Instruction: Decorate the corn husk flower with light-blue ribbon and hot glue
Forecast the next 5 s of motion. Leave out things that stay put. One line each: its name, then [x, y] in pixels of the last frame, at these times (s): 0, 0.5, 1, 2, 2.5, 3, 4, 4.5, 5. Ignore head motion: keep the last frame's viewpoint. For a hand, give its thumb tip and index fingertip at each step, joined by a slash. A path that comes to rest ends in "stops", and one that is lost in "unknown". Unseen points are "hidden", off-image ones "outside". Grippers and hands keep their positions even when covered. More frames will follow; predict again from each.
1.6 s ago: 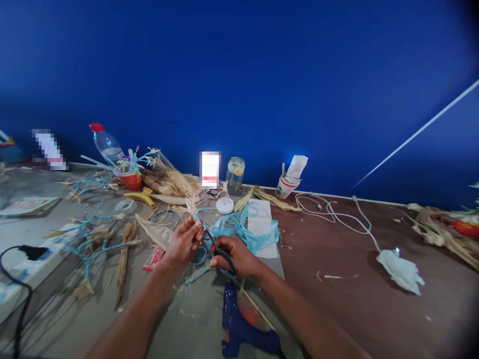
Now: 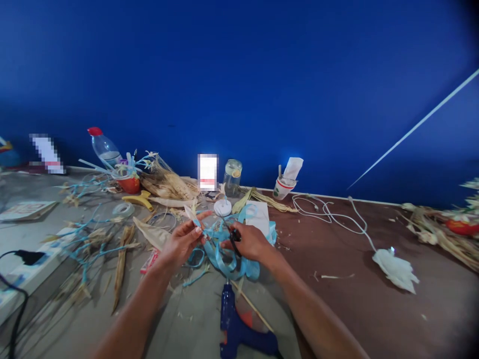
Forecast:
black scissors: [234, 237] [230, 243] [239, 247] hidden hidden hidden [233, 256] stops
small corn husk flower: [192, 213] [191, 214] [194, 216] [204, 223] [203, 225] [208, 224] [194, 212] stops
blue hot glue gun: [237, 328] [237, 328] [237, 328] [237, 328] [237, 328] [237, 328] [237, 328] [236, 328] [263, 287]
left hand: [203, 229]/[203, 229] [200, 226]/[202, 222] [205, 231]/[209, 230] [215, 237]/[219, 229] [216, 235]/[215, 235] [218, 236]/[216, 237] [206, 227]/[200, 228] [203, 227]/[198, 229] [200, 226]/[198, 225]
right hand: [225, 244]/[231, 235] [236, 250]/[227, 230] [245, 257]/[228, 231] [215, 243]/[220, 247] [217, 245]/[219, 249] [217, 249]/[220, 250] [234, 270]/[233, 267] outside/[242, 317] [267, 306]/[247, 291]

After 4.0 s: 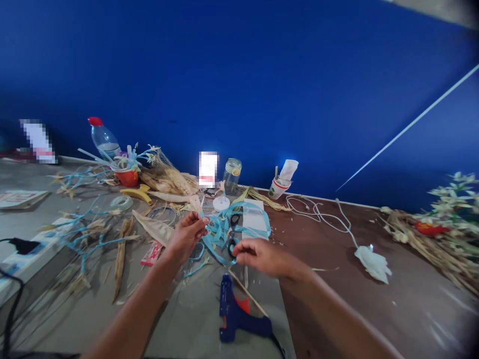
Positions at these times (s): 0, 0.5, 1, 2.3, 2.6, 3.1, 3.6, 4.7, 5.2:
small corn husk flower: [198, 205] [196, 205] [195, 208] [199, 211] [198, 211] [196, 212] [195, 210] [190, 199] [181, 201]
blue hot glue gun: [235, 315] [235, 314] [263, 272] [243, 244] [247, 244] [245, 244] [244, 245] [254, 238] [216, 285]
left hand: [210, 219]/[203, 221] [207, 219]/[202, 221] [204, 219]/[201, 218] [208, 221]/[207, 218] [208, 221]/[208, 218] [208, 221]/[207, 218] [207, 220]/[206, 217] [196, 215]/[194, 211] [193, 214]/[190, 212]
right hand: [235, 260]/[233, 258] [244, 342]/[240, 305] [267, 288]/[247, 278] [238, 256]/[233, 256] [241, 256]/[235, 255] [240, 257]/[235, 256] [241, 259]/[236, 258] [254, 248]/[244, 251] [222, 309]/[221, 284]

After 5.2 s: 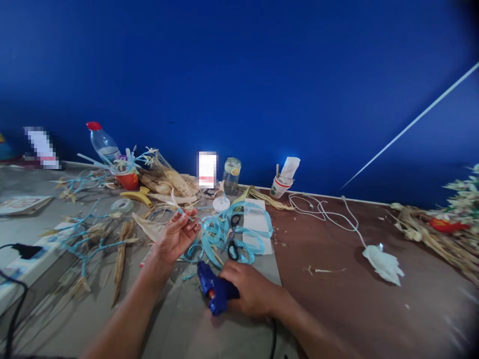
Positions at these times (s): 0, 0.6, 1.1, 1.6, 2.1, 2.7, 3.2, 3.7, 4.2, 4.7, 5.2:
small corn husk flower: [177, 203] [185, 203] [211, 216] [223, 209] [233, 185] [227, 189] [226, 189] [228, 191] [229, 189] [229, 192] [221, 189]
blue hot glue gun: [216, 288] [210, 303] stops
left hand: [189, 216]/[187, 215] [198, 216]/[197, 215] [216, 233]/[212, 233] [213, 228]/[213, 226] [205, 221]/[207, 223] [207, 222]/[208, 229] [207, 224]/[210, 227] [209, 225]/[212, 229] [208, 224]/[212, 227] [209, 225]/[212, 228] [201, 219]/[201, 217]
right hand: [220, 314]/[220, 287] [220, 305]/[217, 279] [213, 228]/[216, 224] [221, 219]/[223, 215] [229, 192]/[232, 193] [228, 199]/[228, 197] [229, 199]/[229, 197] [231, 201]/[230, 200] [230, 199]/[231, 198] [230, 202]/[230, 201] [237, 205]/[238, 200]

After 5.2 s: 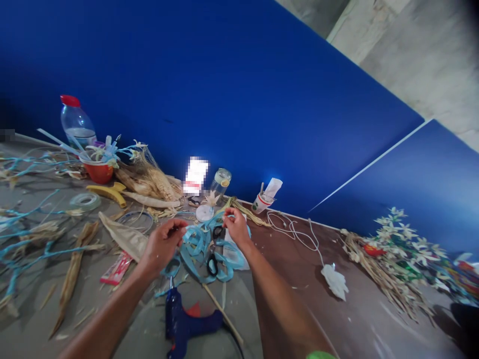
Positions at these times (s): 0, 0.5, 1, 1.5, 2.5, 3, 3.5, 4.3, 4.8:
round white flower base: [204, 212] hidden hidden hidden [191, 213] stops
left hand: [188, 228]/[187, 226] [162, 211]/[165, 211] [166, 216]/[168, 214] [176, 232]/[183, 226] [181, 233]/[190, 222] [180, 235]/[191, 225] [178, 235]/[191, 224] [165, 220]/[169, 215] [181, 235]/[190, 223]
right hand: [224, 217]/[225, 212] [190, 212]/[186, 211] [186, 209]/[182, 208] [173, 210]/[169, 210] [207, 205]/[205, 207] [202, 204]/[200, 205] [201, 206]/[199, 207] [177, 218]/[172, 215] [164, 211]/[157, 202]

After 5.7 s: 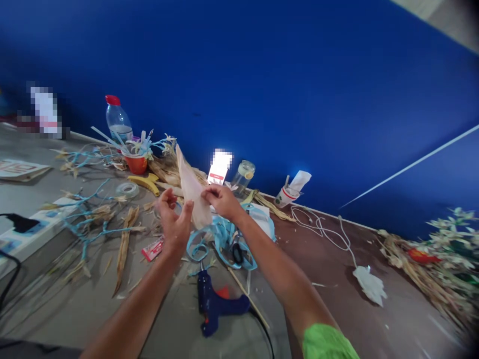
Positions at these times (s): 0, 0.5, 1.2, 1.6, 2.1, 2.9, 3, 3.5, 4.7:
light-blue ribbon: [223, 239] [223, 239] [223, 239] [223, 239] [223, 239] [223, 239] [223, 239] [223, 239] [233, 244]
broad pale corn husk: [192, 189] [197, 193] [219, 190] [246, 198] [252, 200] [215, 210] [208, 207] [186, 200] [185, 201]
left hand: [191, 200]/[177, 191] [210, 209]/[209, 209] [221, 219]/[218, 218] [220, 223]/[221, 227] [222, 222]/[219, 219] [220, 219]/[216, 219] [213, 213]/[210, 213] [189, 199]/[181, 201] [188, 200]/[183, 201]
right hand: [203, 192]/[202, 197] [207, 215]/[209, 208] [223, 214]/[222, 218] [226, 215]/[225, 216] [233, 210]/[231, 209] [217, 228]/[219, 234] [220, 225]/[221, 231] [237, 209]/[235, 223] [221, 229]/[224, 229]

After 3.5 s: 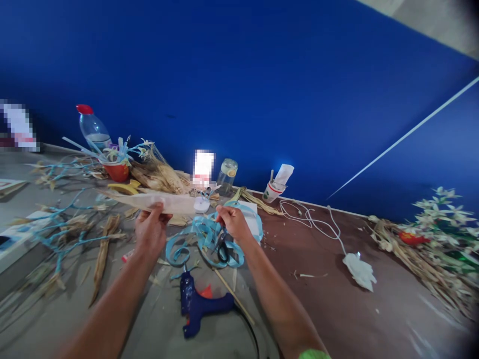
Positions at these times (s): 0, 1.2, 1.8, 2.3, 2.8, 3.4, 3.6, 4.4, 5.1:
light-blue ribbon: [212, 238] [211, 243] [219, 229] [213, 230] [205, 228] stops
broad pale corn husk: [159, 203] [160, 204] [161, 205] [161, 205] [165, 205] [166, 206] [167, 206] [173, 206] [185, 210]
left hand: [166, 202]/[159, 204] [164, 203]/[160, 205] [163, 203]/[162, 205] [164, 204]/[162, 205] [168, 204]/[166, 206] [168, 204]/[166, 207] [168, 205]/[166, 207] [176, 206]/[175, 208] [190, 213]/[192, 210]
right hand: [216, 208]/[216, 222] [203, 229]/[207, 229] [241, 212]/[234, 209] [231, 213]/[226, 193] [215, 274]/[207, 274] [214, 246]/[211, 247] [217, 227]/[213, 229] [205, 223]/[204, 221] [212, 206]/[212, 213]

